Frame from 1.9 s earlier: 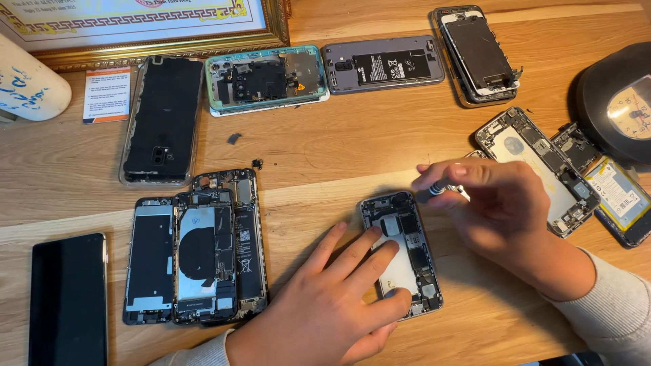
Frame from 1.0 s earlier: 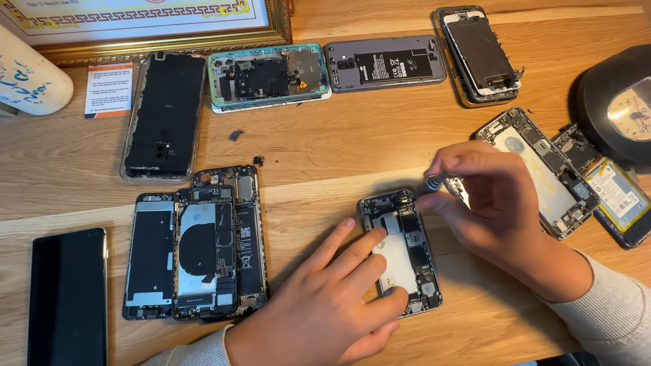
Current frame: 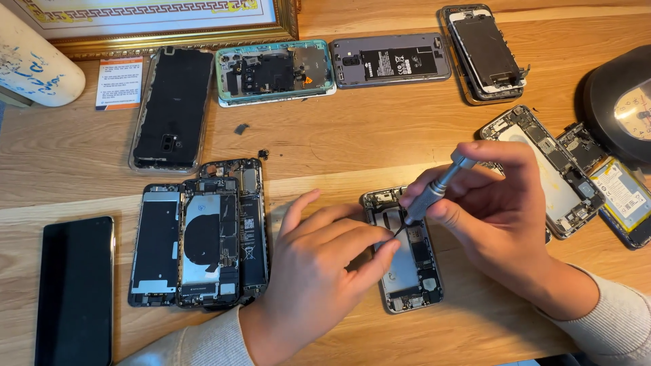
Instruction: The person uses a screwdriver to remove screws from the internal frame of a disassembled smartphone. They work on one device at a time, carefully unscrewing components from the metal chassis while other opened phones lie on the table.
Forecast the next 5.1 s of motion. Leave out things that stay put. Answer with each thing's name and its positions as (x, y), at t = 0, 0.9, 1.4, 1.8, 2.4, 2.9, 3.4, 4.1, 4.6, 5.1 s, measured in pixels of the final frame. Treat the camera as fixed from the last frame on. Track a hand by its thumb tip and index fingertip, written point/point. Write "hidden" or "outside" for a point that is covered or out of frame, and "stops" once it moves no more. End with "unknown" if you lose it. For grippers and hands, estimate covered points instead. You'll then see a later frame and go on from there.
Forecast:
gray precision screwdriver: (432, 193) (427, 182) (420, 175) (426, 174) (396, 176) (392, 179) stops
left hand: (393, 241)/(384, 245) (391, 238)/(392, 228) (393, 282)/(363, 199) (394, 300)/(359, 198) (396, 304)/(358, 196) stops
right hand: (437, 211)/(466, 160) (430, 196)/(457, 164) (422, 190)/(446, 156) (426, 192)/(454, 150) (401, 189)/(420, 156) (392, 201)/(412, 163) (396, 192)/(412, 160) (399, 200)/(406, 168) (405, 200)/(416, 169) (395, 198)/(407, 167)

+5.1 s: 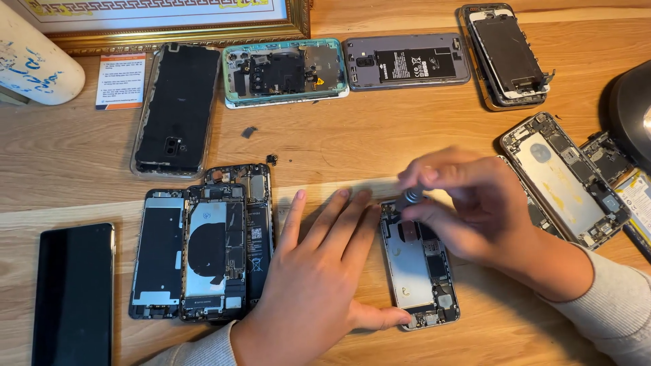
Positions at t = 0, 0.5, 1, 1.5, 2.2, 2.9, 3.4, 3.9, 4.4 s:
left hand: (411, 323)/(372, 207) (410, 323)/(373, 208) (409, 321)/(372, 206) (407, 260)/(384, 228) (406, 256)/(398, 254) (403, 295)/(379, 206) stops
right hand: (412, 212)/(429, 181) (407, 220)/(433, 185) (423, 211)/(421, 188) (424, 212)/(452, 157) (408, 209)/(433, 170) (409, 215)/(415, 194) (420, 202)/(421, 189) (407, 213)/(425, 181) (404, 214)/(429, 182)

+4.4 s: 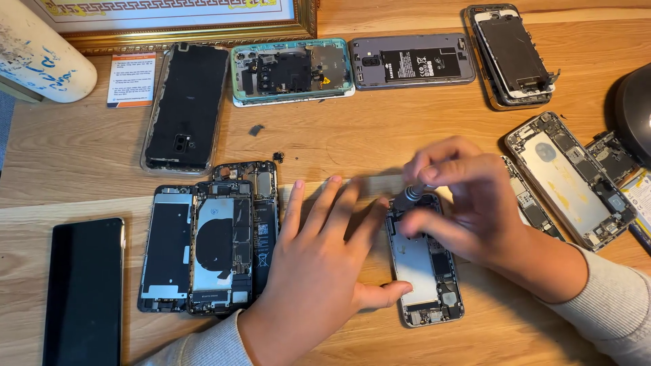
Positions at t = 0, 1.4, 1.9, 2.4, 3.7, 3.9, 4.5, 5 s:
gray precision screwdriver: (412, 193) (425, 181) (418, 177) (414, 183) (407, 187) (408, 185) (410, 182) (425, 187)
left hand: (408, 291)/(381, 203) (390, 233)/(386, 235) (413, 255)/(388, 216) (400, 286)/(375, 203) (399, 293)/(377, 219) (398, 292)/(374, 220) (399, 291)/(379, 218) (401, 250)/(381, 224)
right hand: (409, 210)/(435, 177) (430, 202)/(457, 144) (416, 196)/(445, 156) (413, 196)/(438, 162) (424, 192)/(432, 176) (413, 197)/(428, 171) (408, 199)/(430, 165) (426, 208)/(452, 151)

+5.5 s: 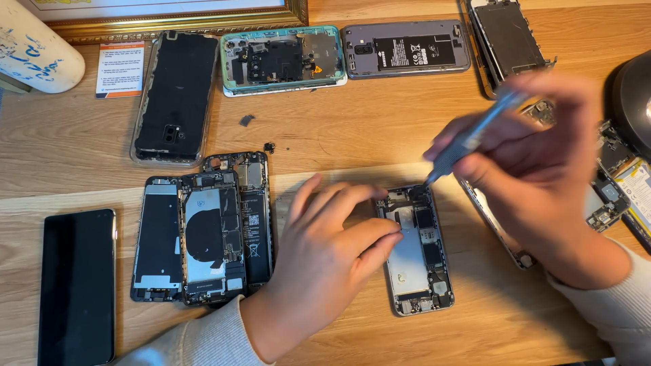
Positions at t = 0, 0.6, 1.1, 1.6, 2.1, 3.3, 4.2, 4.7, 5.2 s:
gray precision screwdriver: (463, 144) (408, 168) (400, 179) (401, 189) (396, 179) (394, 183) (394, 180) (420, 155) (453, 159)
left hand: (396, 235)/(393, 233) (394, 282)/(370, 194) (396, 283)/(372, 188) (394, 284)/(374, 191) (392, 285)/(375, 187) (394, 284)/(375, 190) (393, 284)/(374, 192) (396, 253)/(378, 197) (391, 225)/(388, 230)
right hand: (463, 163)/(517, 95) (405, 181)/(436, 139) (398, 192)/(422, 161) (386, 210)/(426, 179) (409, 184)/(418, 165) (390, 207)/(400, 167) (385, 200)/(396, 163) (414, 181)/(440, 117) (443, 185)/(486, 118)

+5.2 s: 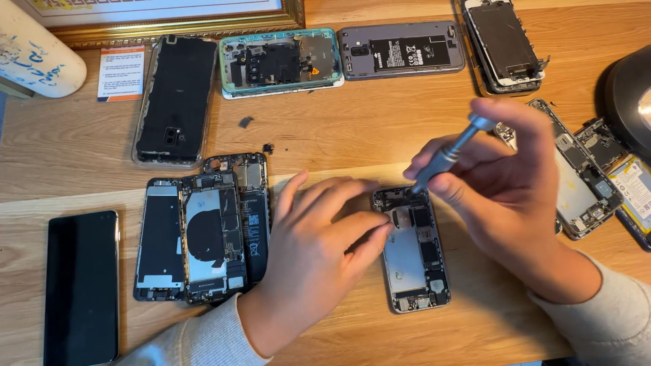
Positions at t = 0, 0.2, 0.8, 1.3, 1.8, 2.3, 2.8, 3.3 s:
gray precision screwdriver: (446, 158) (453, 159) (435, 166) (434, 171) (431, 167) (445, 158) (443, 165) (436, 166)
open phone chassis with silver battery bay: (412, 249) (412, 249) (411, 246) (413, 246) (413, 246) (412, 245) (403, 239) (402, 238)
left hand: (387, 223)/(385, 228) (394, 233)/(395, 230) (406, 300)/(384, 192) (406, 308)/(380, 190) (406, 308)/(380, 190) (405, 306)/(378, 188) (396, 301)/(371, 187) (392, 308)/(375, 207)
right hand: (437, 183)/(477, 118) (446, 177)/(483, 130) (428, 183)/(453, 145) (443, 179)/(454, 158) (427, 190)/(453, 151) (439, 173)/(464, 133) (439, 180)/(462, 143) (434, 181)/(455, 147)

